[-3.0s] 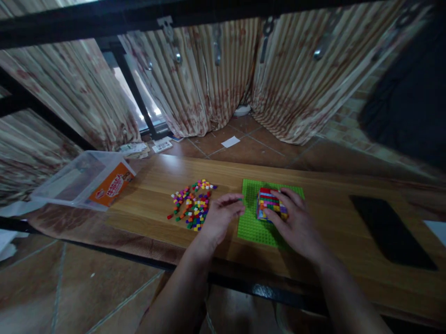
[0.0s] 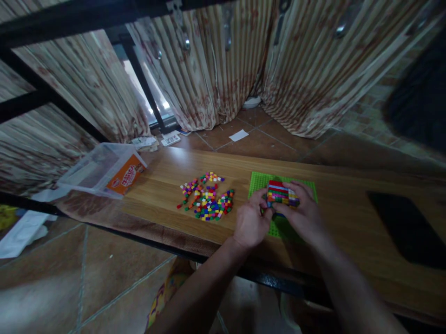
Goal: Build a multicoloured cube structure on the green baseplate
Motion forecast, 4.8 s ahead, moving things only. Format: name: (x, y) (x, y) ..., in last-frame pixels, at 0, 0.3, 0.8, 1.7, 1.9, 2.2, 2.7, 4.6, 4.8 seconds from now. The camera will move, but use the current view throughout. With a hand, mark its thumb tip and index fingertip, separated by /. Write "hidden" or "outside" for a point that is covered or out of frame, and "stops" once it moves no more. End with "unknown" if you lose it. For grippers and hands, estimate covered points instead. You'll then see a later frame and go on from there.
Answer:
small red brick: hidden hidden hidden (248, 190) (267, 201) hidden hidden hidden hidden
left hand: (271, 210)/(270, 191) (269, 210)/(270, 190) (225, 188)/(227, 180) (246, 193)/(250, 192) (265, 205)/(270, 203) (269, 205)/(276, 202) (268, 205)/(273, 190) (274, 197)/(272, 195) (274, 196)/(273, 197)
right hand: (276, 201)/(282, 185) (275, 198)/(282, 185) (279, 196)/(282, 185) (292, 190)/(283, 185) (293, 190)/(283, 185) (292, 190)/(283, 185) (272, 197)/(283, 183) (299, 195)/(299, 186) (298, 195)/(301, 185)

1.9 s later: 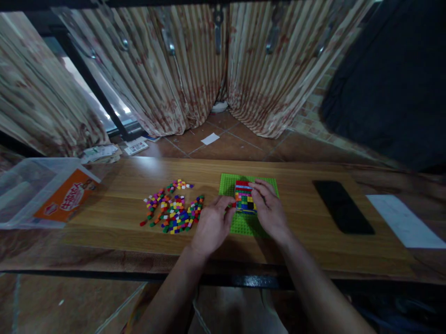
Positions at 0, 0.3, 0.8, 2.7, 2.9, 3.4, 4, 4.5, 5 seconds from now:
left hand: (232, 208)/(237, 205) (236, 208)/(242, 203) (235, 207)/(238, 193) (240, 199)/(238, 197) (240, 198)/(239, 199) (228, 204)/(231, 199) (189, 214)/(197, 211) (186, 204)/(193, 205) (175, 196)/(180, 194)
right hand: (254, 190)/(247, 186) (253, 190)/(247, 186) (238, 200)/(247, 184) (262, 193)/(262, 185) (261, 194)/(264, 184) (256, 192)/(263, 180) (240, 201)/(242, 189) (240, 200)/(238, 195) (206, 222)/(197, 218)

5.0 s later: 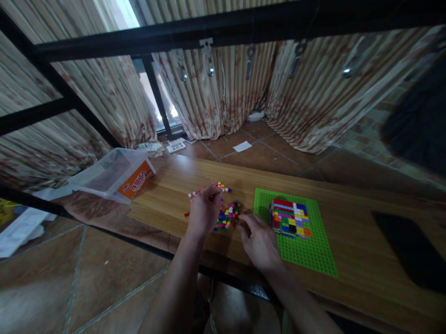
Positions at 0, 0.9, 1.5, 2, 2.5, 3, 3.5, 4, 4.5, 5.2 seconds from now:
left hand: (220, 195)/(224, 194) (209, 205)/(214, 201) (208, 203)/(214, 202) (206, 200)/(212, 202) (208, 200)/(211, 203) (207, 200)/(211, 202) (206, 200)/(210, 202) (234, 199)/(237, 202) (243, 198)/(243, 205) (232, 205)/(231, 213)
right hand: (243, 226)/(235, 220) (233, 215)/(228, 212) (223, 217)/(223, 212) (226, 219)/(224, 213) (224, 217)/(225, 210) (226, 218)/(223, 210) (224, 218)/(222, 211) (237, 201)/(235, 199) (246, 199)/(241, 196) (240, 202)/(239, 211)

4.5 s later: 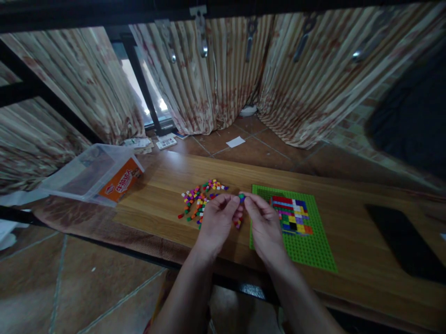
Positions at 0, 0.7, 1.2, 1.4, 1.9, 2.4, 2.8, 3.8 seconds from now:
pile of loose coloured bricks: (205, 199) (205, 199) (210, 200) stops
small green brick: (242, 197) (233, 201) hidden hidden hidden hidden hidden hidden
left hand: (242, 198)/(242, 204) (230, 205)/(229, 214) (215, 214)/(218, 217) (208, 205)/(213, 207) (178, 212)/(181, 212) unknown
right hand: (246, 198)/(240, 195) (239, 202)/(238, 211) (229, 215)/(224, 213) (225, 223)/(219, 230) (207, 232)/(199, 223) (245, 220)/(238, 221) (234, 216)/(227, 212) (241, 212)/(234, 194)

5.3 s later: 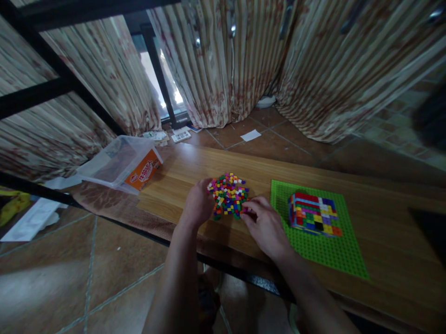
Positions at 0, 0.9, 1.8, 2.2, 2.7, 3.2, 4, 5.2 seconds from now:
left hand: (208, 194)/(213, 180) (213, 191)/(214, 180) (280, 196)/(268, 208) (301, 198)/(287, 209) (299, 188)/(303, 199) (295, 195)/(302, 196) (286, 193)/(286, 191) (285, 195)/(286, 196)
right hand: (245, 212)/(240, 209) (241, 208)/(239, 207) (277, 202)/(271, 203) (326, 197)/(318, 197) (310, 189)/(302, 191) (301, 190)/(295, 194) (302, 191)/(296, 189) (330, 191)/(324, 190)

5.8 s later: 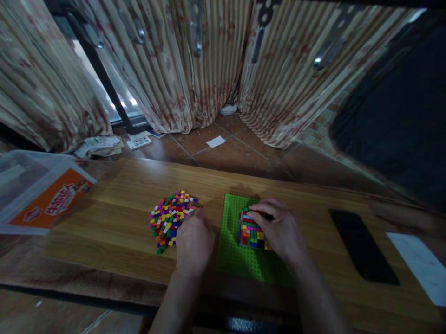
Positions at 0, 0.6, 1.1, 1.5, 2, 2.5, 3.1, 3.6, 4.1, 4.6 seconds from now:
left hand: (202, 218)/(207, 217) (237, 226)/(245, 210) (240, 228)/(244, 210) (239, 230)/(243, 208) (246, 234)/(245, 208) (203, 217)/(210, 206) (128, 209)/(127, 200) (123, 211)/(122, 203) stops
right hand: (249, 211)/(248, 213) (249, 209)/(246, 212) (248, 212)/(246, 210) (264, 200)/(256, 203) (260, 198)/(253, 203) (259, 216)/(254, 211) (182, 245)/(185, 238) (189, 238)/(183, 232) (191, 237)/(183, 234) (184, 235)/(183, 234)

